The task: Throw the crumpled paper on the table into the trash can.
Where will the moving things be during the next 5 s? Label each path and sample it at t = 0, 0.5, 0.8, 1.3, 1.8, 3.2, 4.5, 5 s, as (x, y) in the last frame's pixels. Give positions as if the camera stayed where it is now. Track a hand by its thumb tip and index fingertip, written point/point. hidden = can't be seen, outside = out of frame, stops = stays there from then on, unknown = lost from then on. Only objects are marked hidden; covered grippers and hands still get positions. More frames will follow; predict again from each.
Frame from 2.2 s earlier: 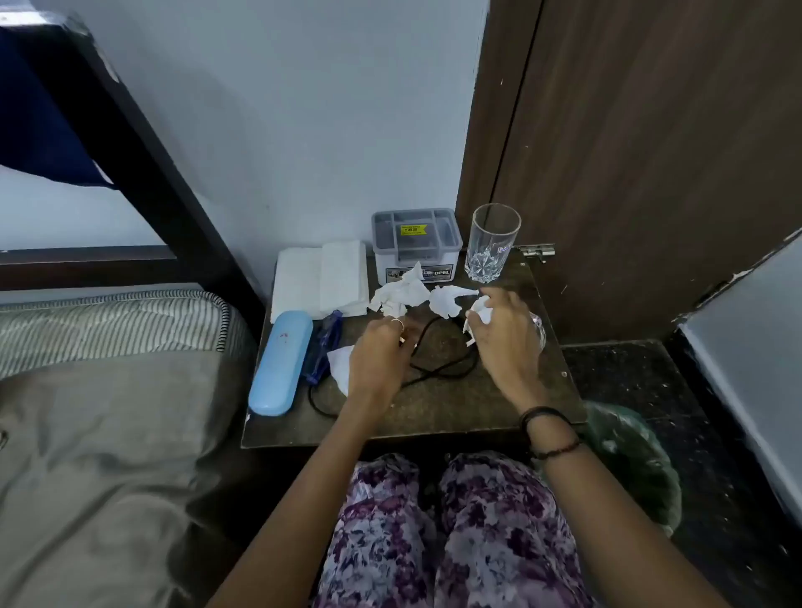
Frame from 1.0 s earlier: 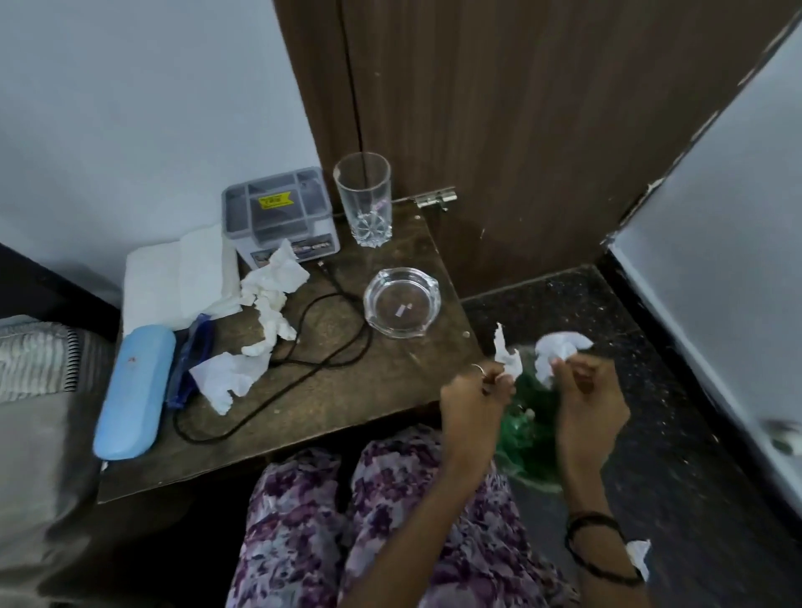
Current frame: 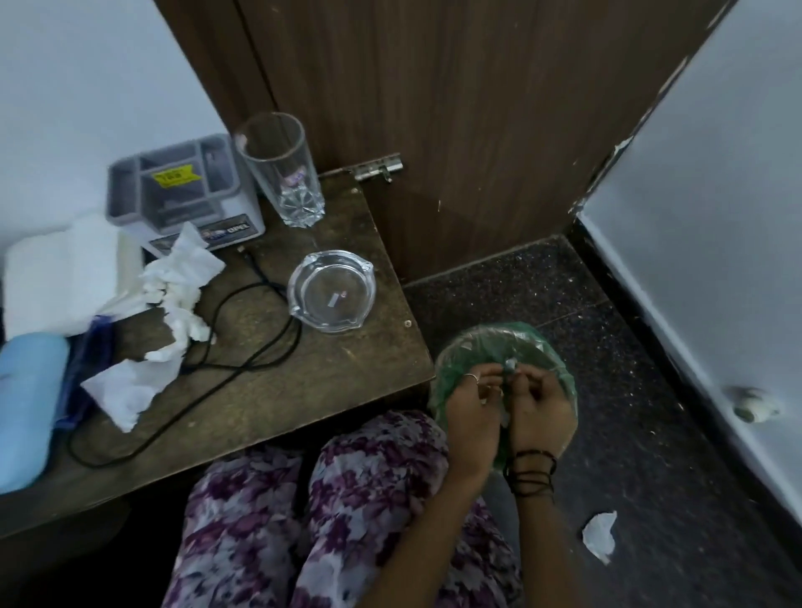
large crumpled white paper: (182, 267) (182, 267) (182, 267) (182, 267) (182, 267) (173, 275) (517, 383) hidden
flattish crumpled white paper: (128, 387) (128, 387) (161, 369) (163, 353) (499, 386) hidden hidden hidden
twisted white paper wad: (180, 331) (180, 331) (182, 324) (204, 309) (531, 365) hidden hidden hidden
left hand: (490, 385)/(501, 369) (168, 378)/(173, 352) (123, 384)/(116, 388) (133, 352)/(120, 355) (477, 385)/(479, 383) (166, 306)/(144, 280) (514, 399)/(506, 382) (463, 390)/(471, 363)
right hand: (522, 374)/(517, 369) (195, 361)/(196, 353) (161, 324)/(194, 309) (191, 302)/(197, 292) (524, 366)/(531, 368) (181, 278)/(179, 240) (530, 398)/(540, 396) (489, 371)/(488, 363)

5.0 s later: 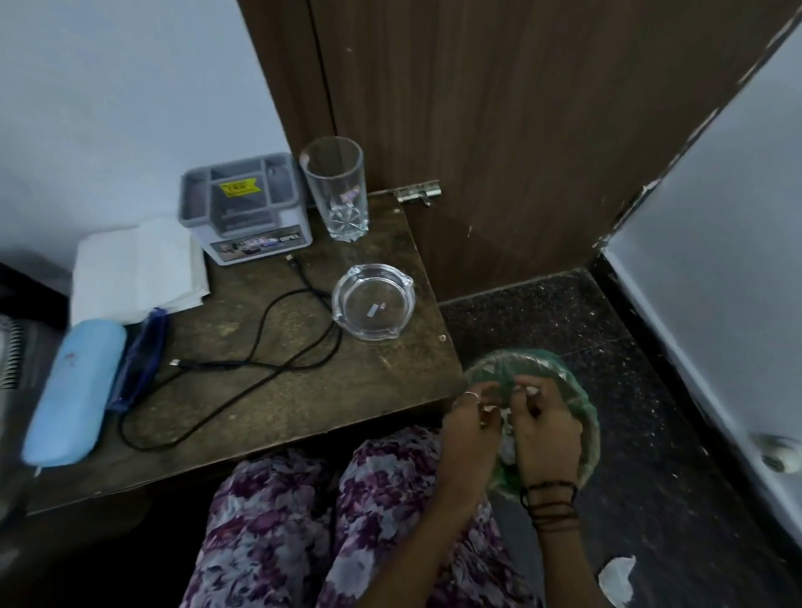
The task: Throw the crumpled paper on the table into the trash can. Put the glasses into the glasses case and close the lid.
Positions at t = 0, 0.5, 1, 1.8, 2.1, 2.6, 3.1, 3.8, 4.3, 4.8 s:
light blue glasses case: (75, 392) (75, 392) (85, 369) (250, 349) (314, 376) (316, 395) (287, 392) (288, 395) (292, 382) (290, 380)
dark blue glasses: (139, 361) (139, 361) (139, 361) (139, 361) (139, 361) (139, 361) (139, 361) (139, 361) (139, 361) (113, 375)
left hand: (492, 406)/(500, 380) (248, 385)/(255, 360) (94, 405)/(41, 382) (270, 406)/(171, 338) (284, 425)/(206, 351) (280, 425)/(252, 364) (262, 423)/(234, 371) (267, 437)/(200, 353) (266, 432)/(217, 358) (266, 431)/(228, 367)
right hand: (518, 389)/(516, 382) (254, 360)/(256, 335) (125, 339)/(125, 335) (230, 362)/(268, 331) (299, 370)/(288, 352) (304, 384)/(285, 376) (282, 420)/(260, 361) (270, 380)/(255, 343) (124, 344)/(121, 337) (102, 349)/(101, 341)

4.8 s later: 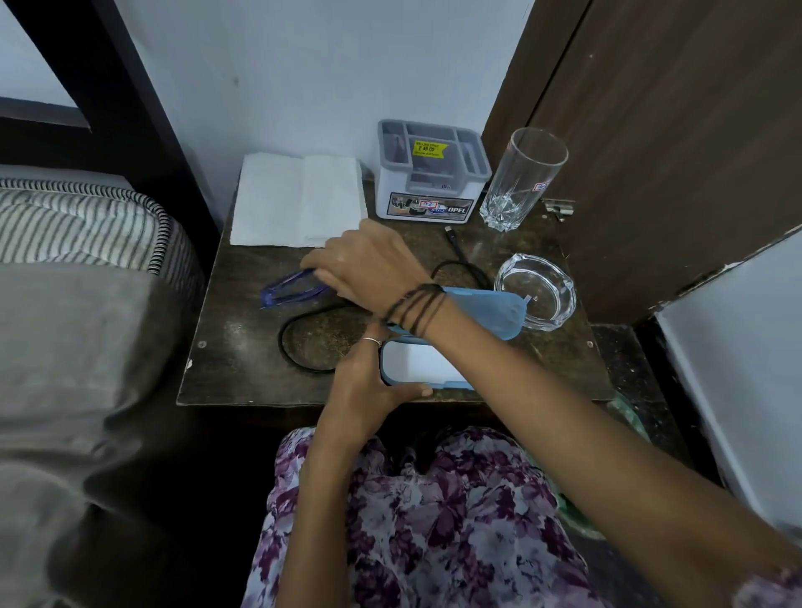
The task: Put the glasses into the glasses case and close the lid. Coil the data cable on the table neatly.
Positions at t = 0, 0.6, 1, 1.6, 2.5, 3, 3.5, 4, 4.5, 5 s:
light blue glasses case: (445, 345) (455, 344) (454, 345) (454, 343) (449, 350) (410, 299) (274, 275) (254, 283) stops
dark blue glasses: (298, 288) (479, 335) (446, 361) (451, 360) hidden hidden hidden hidden hidden hidden
black data cable: (328, 320) (328, 320) (328, 320) (328, 320) (328, 320) (328, 320) (328, 320) (328, 320) (328, 320) (420, 294)
left hand: (425, 386)/(397, 314) (428, 389)/(393, 292) (431, 386)/(385, 291) (425, 384)/(351, 286) (428, 383)/(435, 316) (390, 334)/(384, 283) (292, 302)/(227, 285) (273, 319)/(224, 295) (378, 318)/(378, 308) (390, 281)/(388, 262)
right hand: (311, 259)/(296, 253) (482, 331)/(472, 321) (457, 344)/(438, 333) (494, 309)/(487, 277) (482, 369)/(491, 327) (438, 303)/(473, 270) (281, 277)/(290, 269) (268, 291)/(291, 280) (456, 286)/(448, 279) (428, 276)/(420, 272)

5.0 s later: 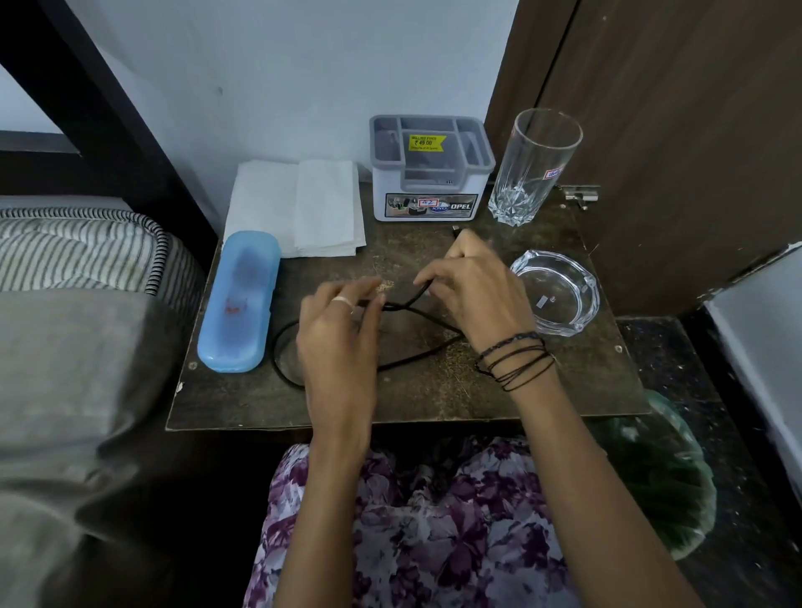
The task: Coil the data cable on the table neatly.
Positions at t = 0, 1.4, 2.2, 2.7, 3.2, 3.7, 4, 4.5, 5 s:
black data cable: (401, 310) (407, 257) (407, 229) (391, 205) (382, 276) (423, 236) (428, 237) (399, 250) (412, 247)
left hand: (379, 292)/(378, 271) (398, 229)/(412, 192) (348, 204)/(359, 191) (328, 234)/(316, 256) (299, 222)/(313, 191) (395, 221)/(429, 222) (428, 255)/(415, 295) (360, 224)/(375, 196) (399, 239)/(416, 243)
right hand: (426, 283)/(417, 279) (412, 248)/(405, 245) (393, 254)/(405, 203) (418, 230)/(413, 234) (392, 291)/(387, 305) (433, 253)/(415, 249) (432, 240)/(421, 217) (395, 303)/(393, 272) (443, 243)/(427, 225)

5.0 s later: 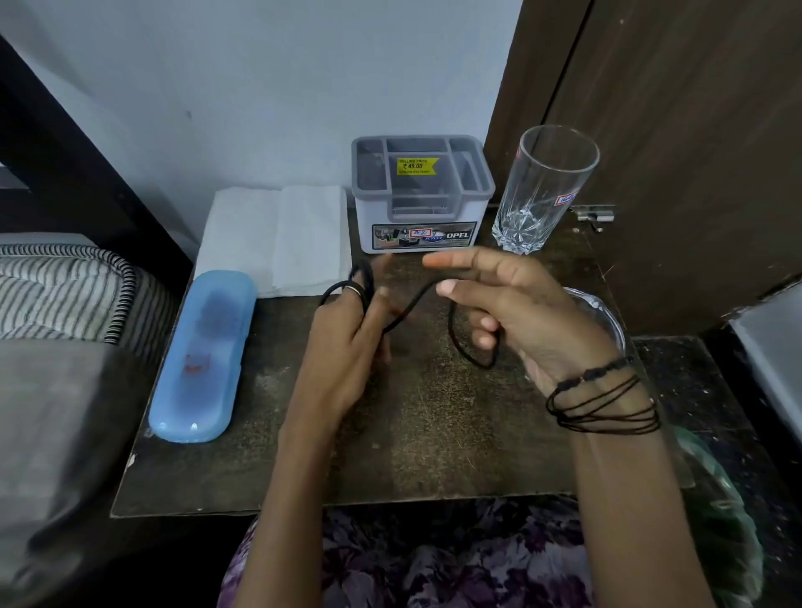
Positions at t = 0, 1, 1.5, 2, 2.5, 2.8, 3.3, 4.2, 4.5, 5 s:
black data cable: (391, 313) (332, 303) (398, 316) (334, 291) (323, 303) (374, 315) (420, 346) (406, 331) (404, 330) (397, 328)
left hand: (386, 283)/(407, 285) (347, 276)/(328, 235) (388, 285)/(440, 311) (340, 263)/(332, 222) (332, 284)/(328, 250) (387, 298)/(418, 292) (440, 348)/(462, 347) (399, 335)/(420, 341) (398, 337)/(421, 347) (392, 320)/(405, 334)
right hand: (438, 287)/(418, 266) (376, 341)/(372, 350) (434, 245)/(417, 260) (377, 344)/(370, 349) (403, 342)/(397, 338) (415, 307)/(417, 311) (390, 286)/(403, 287) (399, 289)/(401, 277) (394, 338)/(394, 279) (387, 335)/(394, 281)

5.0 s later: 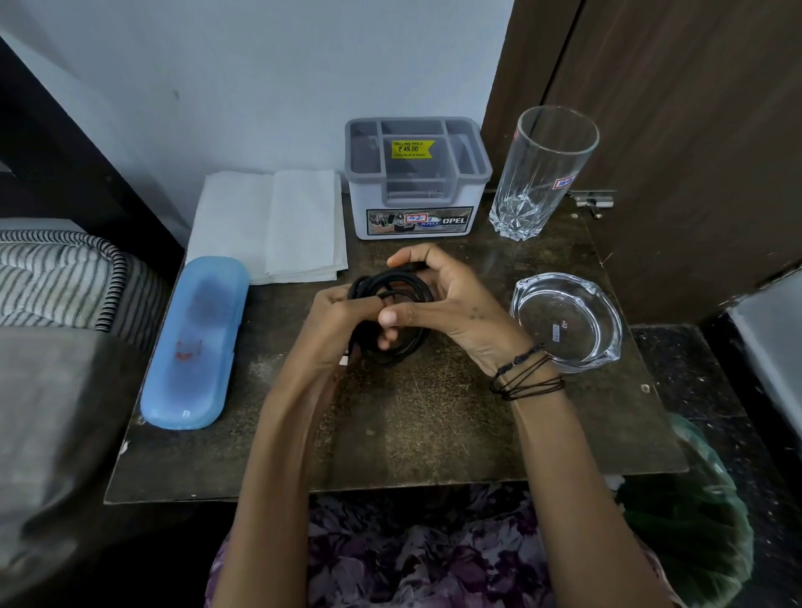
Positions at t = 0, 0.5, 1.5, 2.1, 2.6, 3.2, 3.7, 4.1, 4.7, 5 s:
black data cable: (391, 315) (394, 318) (411, 298) (415, 296) (397, 292) (398, 280) (393, 291) (394, 302) (410, 287) (435, 267)
left hand: (387, 306)/(399, 321) (389, 303)/(403, 314) (414, 292)/(420, 252) (397, 285)/(402, 265) (370, 283)/(372, 279) (378, 276)/(381, 270) (382, 272)/(392, 277) (388, 282)/(395, 277) (397, 268)/(424, 268) (401, 279)/(405, 253)
right hand: (380, 321)/(388, 266) (384, 291)/(380, 270) (417, 234)/(407, 240) (408, 231)/(395, 264) (387, 287)/(393, 259) (391, 271)/(396, 245) (395, 300)/(398, 238) (390, 297)/(386, 258) (415, 253)/(413, 252) (449, 237)/(448, 235)

